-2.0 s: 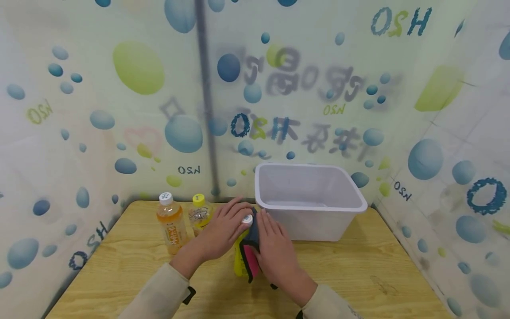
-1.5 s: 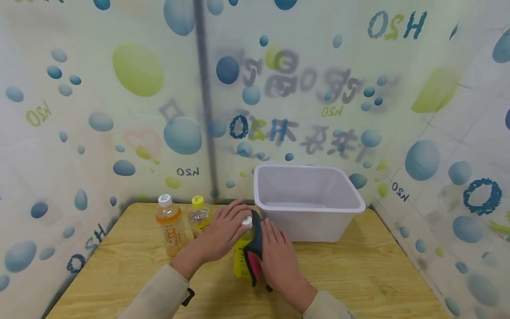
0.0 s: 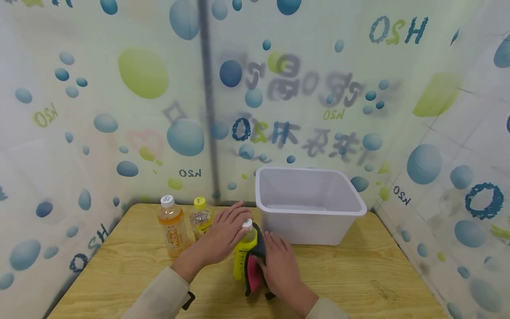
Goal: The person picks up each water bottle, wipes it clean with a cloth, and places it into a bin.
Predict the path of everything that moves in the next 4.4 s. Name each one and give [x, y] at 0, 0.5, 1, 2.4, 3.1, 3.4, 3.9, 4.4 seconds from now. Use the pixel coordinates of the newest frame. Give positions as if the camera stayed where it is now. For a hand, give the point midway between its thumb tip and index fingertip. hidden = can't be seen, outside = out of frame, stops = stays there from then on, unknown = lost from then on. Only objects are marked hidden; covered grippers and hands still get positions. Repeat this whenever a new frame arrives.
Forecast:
dark gray and pink cloth: [257, 261] [253, 253] [254, 253] [258, 266] [252, 251] [253, 251] [256, 253] [258, 266]
right hand: [255, 247] [249, 234] [252, 238] [255, 252] [249, 235] [251, 236] [255, 241] [254, 263]

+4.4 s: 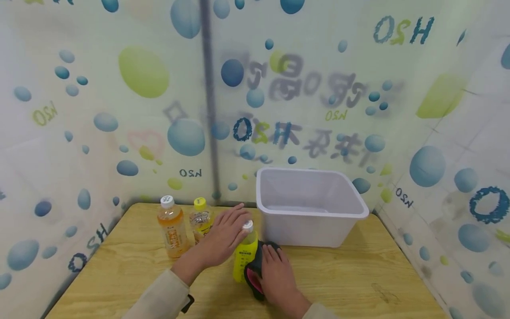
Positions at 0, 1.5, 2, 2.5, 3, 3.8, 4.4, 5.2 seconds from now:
bright yellow drink bottle with white cap: [245, 252] [246, 252] [246, 252] [246, 252] [247, 252] [250, 227] [264, 182] [281, 190]
dark gray and pink cloth: [258, 268] [309, 264] [348, 278] [334, 281] [332, 283] stops
right hand: [254, 264] [314, 249] [339, 264] [302, 285] [302, 283] [341, 210] [350, 203] unknown

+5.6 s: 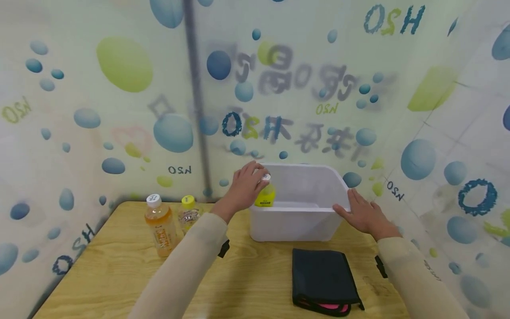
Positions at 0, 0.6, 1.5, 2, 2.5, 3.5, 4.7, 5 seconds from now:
dark gray and pink cloth: [324, 281] [324, 281] [324, 281] [324, 281] [324, 280] [324, 278] [306, 269] [290, 260]
orange juice bottle with yellow cap: [189, 218] [189, 218] [189, 218] [189, 218] [188, 240] [189, 237] [237, 260] [239, 261]
left hand: [265, 179] [263, 188] [220, 176] [190, 198] [187, 202] [187, 202] [241, 226] [247, 226]
right hand: [337, 199] [338, 198] [352, 200] [348, 235] [296, 272] [288, 279] [290, 259] [282, 248]

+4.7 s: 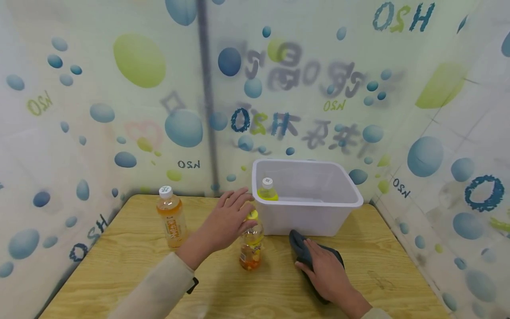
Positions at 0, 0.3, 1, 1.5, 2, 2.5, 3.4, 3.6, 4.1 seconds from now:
dark gray and pink cloth: [312, 262] [296, 253] [271, 238] [268, 239] [267, 238] [269, 239] [273, 251] [274, 253] [270, 259]
orange juice bottle with yellow cap: [252, 242] [254, 243] [257, 251] [256, 251] [254, 251] [256, 250] stops
right hand: [296, 252] [289, 241] [263, 227] [267, 234] [258, 227] [263, 230] [267, 263] [268, 265] [268, 248]

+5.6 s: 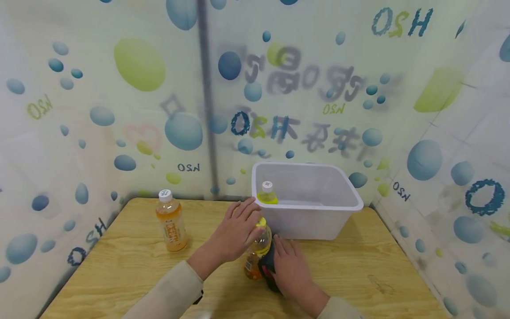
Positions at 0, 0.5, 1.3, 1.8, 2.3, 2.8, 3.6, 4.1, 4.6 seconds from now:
dark gray and pink cloth: [269, 263] [278, 258] [270, 268] [266, 252] [265, 252] [267, 254] [282, 266] [281, 266] [275, 264]
right hand: [267, 258] [266, 270] [268, 246] [263, 232] [263, 235] [267, 238] [263, 268] [263, 271] [268, 259]

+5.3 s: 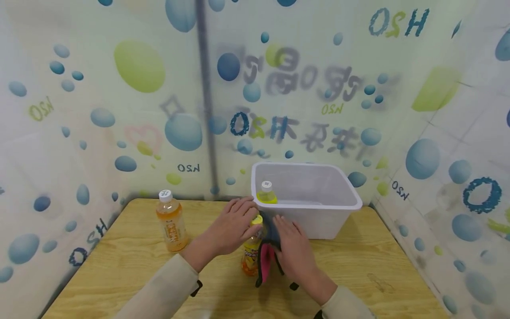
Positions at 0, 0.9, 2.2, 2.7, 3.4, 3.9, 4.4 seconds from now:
dark gray and pink cloth: [269, 249] [265, 246] [274, 259] [266, 263] [261, 247] [265, 257] [276, 258]
right hand: [268, 233] [263, 232] [261, 263] [264, 243] [261, 233] [265, 247] [263, 267]

